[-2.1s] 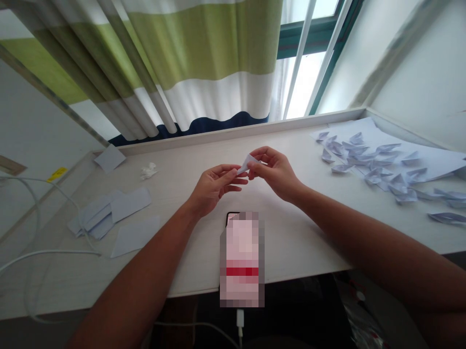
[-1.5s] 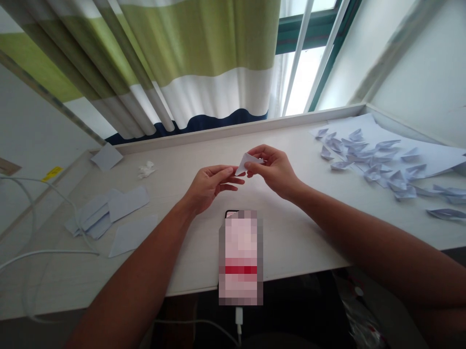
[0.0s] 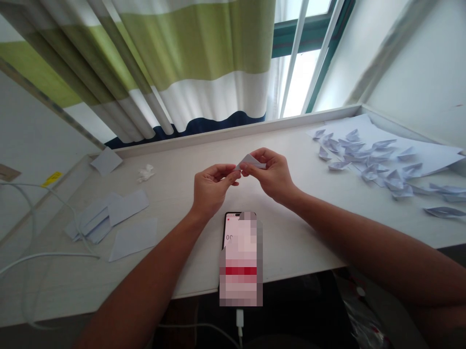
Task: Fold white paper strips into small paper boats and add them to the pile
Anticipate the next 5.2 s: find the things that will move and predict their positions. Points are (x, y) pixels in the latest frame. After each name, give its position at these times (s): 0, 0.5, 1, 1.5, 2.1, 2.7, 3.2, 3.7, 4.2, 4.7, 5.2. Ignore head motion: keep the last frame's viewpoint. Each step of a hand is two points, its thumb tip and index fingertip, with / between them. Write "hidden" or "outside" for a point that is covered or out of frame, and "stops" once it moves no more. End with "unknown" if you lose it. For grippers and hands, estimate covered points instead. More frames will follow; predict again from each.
small folded white paper boat: (250, 162) (237, 159) (234, 163) (234, 165) (234, 165) (233, 165) (234, 165) (232, 168) (230, 173) stops
right hand: (236, 165)/(248, 164) (243, 163)/(250, 161) (242, 163)/(253, 161) (241, 163)/(243, 165) (239, 167)/(242, 164) (240, 165)/(248, 160) (242, 164)/(247, 166) (241, 166)/(245, 166) (238, 170)/(242, 173) (236, 172)/(249, 162) (240, 163)/(239, 170)

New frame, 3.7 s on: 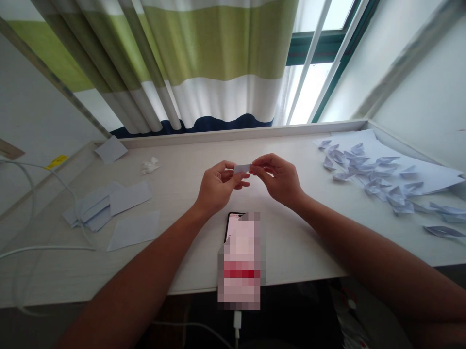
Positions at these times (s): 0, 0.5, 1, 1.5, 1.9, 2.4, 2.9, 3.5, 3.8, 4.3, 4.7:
small folded white paper boat: (241, 169) (238, 173) (238, 173) (236, 173) (235, 175) (242, 171) (244, 173) (245, 176) (248, 179) (242, 172) (243, 173)
left hand: (252, 171)/(241, 172) (252, 173)/(243, 174) (254, 173)/(245, 172) (252, 171)/(247, 174) (254, 175)/(248, 179) (248, 178)/(241, 160) (251, 180)/(246, 168) (249, 183)/(250, 171) (252, 189)/(256, 170) (244, 176)/(247, 163) (244, 170)/(244, 165)
right hand: (250, 167)/(253, 168) (246, 171)/(250, 174) (246, 172)/(259, 164) (250, 164)/(248, 171) (246, 175)/(248, 181) (254, 168)/(258, 175) (245, 176)/(243, 171) (246, 179)/(245, 179) (248, 181)/(254, 183) (245, 177)/(245, 172) (245, 178)/(235, 170)

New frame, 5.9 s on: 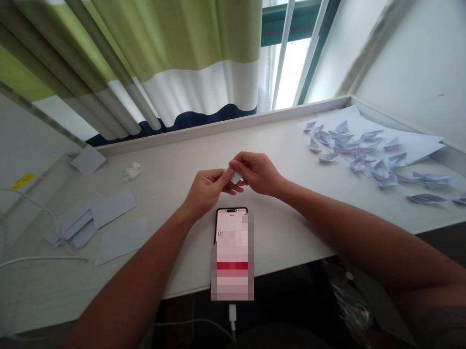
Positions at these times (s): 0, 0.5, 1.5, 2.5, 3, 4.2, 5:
small folded white paper boat: (236, 176) (226, 166) stops
left hand: (239, 169)/(242, 181) (236, 169)/(235, 170) (235, 168)/(227, 163) (227, 162)/(219, 166) (229, 166)/(222, 166) (225, 163)/(227, 162) (226, 167)/(223, 162)
right hand: (226, 163)/(234, 173) (230, 162)/(226, 155) (228, 164)/(230, 168) (225, 165)/(232, 167) (225, 166)/(232, 167) (227, 169)/(224, 168) (232, 164)/(228, 161)

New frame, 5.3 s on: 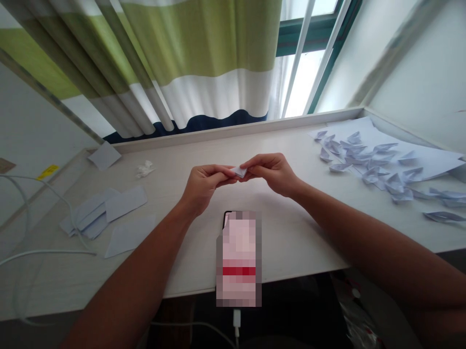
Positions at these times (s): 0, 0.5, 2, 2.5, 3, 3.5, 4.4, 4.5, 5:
small folded white paper boat: (239, 172) (239, 174) (231, 178) (234, 174) (240, 168) (234, 172) (235, 171) (237, 170) (241, 173)
left hand: (234, 174)/(234, 174) (244, 173)/(232, 164) (240, 178)/(244, 174) (242, 178)/(243, 170) (245, 176)/(242, 168) (234, 164)/(238, 164) (246, 168)/(235, 168) (246, 170)/(238, 170) (243, 168)/(239, 166)
right hand: (245, 170)/(242, 169) (239, 170)/(241, 170) (237, 175)/(235, 176) (234, 170)/(242, 172) (238, 174)/(242, 171) (238, 174)/(233, 174) (237, 170)/(233, 174) (237, 169)/(236, 176) (238, 166)/(241, 175)

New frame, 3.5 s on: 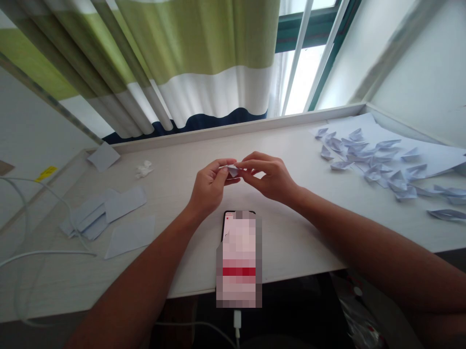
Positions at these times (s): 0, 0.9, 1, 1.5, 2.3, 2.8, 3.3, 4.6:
small folded white paper boat: (233, 171) (234, 170) (236, 169) (240, 172) (240, 163) (235, 166) (233, 168) (241, 169)
left hand: (233, 163)/(238, 163) (245, 167)/(234, 167) (245, 169)/(238, 169) (243, 166)/(238, 165) (236, 162)/(223, 166) (242, 171)/(233, 164) (242, 172)/(233, 157) (243, 172)/(236, 164)
right hand: (237, 173)/(232, 173) (236, 169)/(232, 173) (237, 168)/(236, 175) (237, 165)/(241, 174) (247, 151)/(249, 159) (237, 173)/(248, 167) (235, 173)/(238, 167) (238, 172)/(238, 160)

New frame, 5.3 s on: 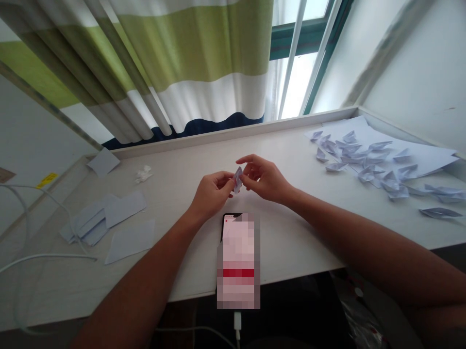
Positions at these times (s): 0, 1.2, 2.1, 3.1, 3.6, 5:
small folded white paper boat: (238, 179) (240, 173) (241, 168) (240, 168) (239, 168) (246, 166)
left hand: (243, 179)/(242, 181) (242, 175)/(240, 175) (245, 178)/(241, 170) (247, 181)/(242, 173) (247, 181)/(248, 175) (240, 182)/(244, 182)

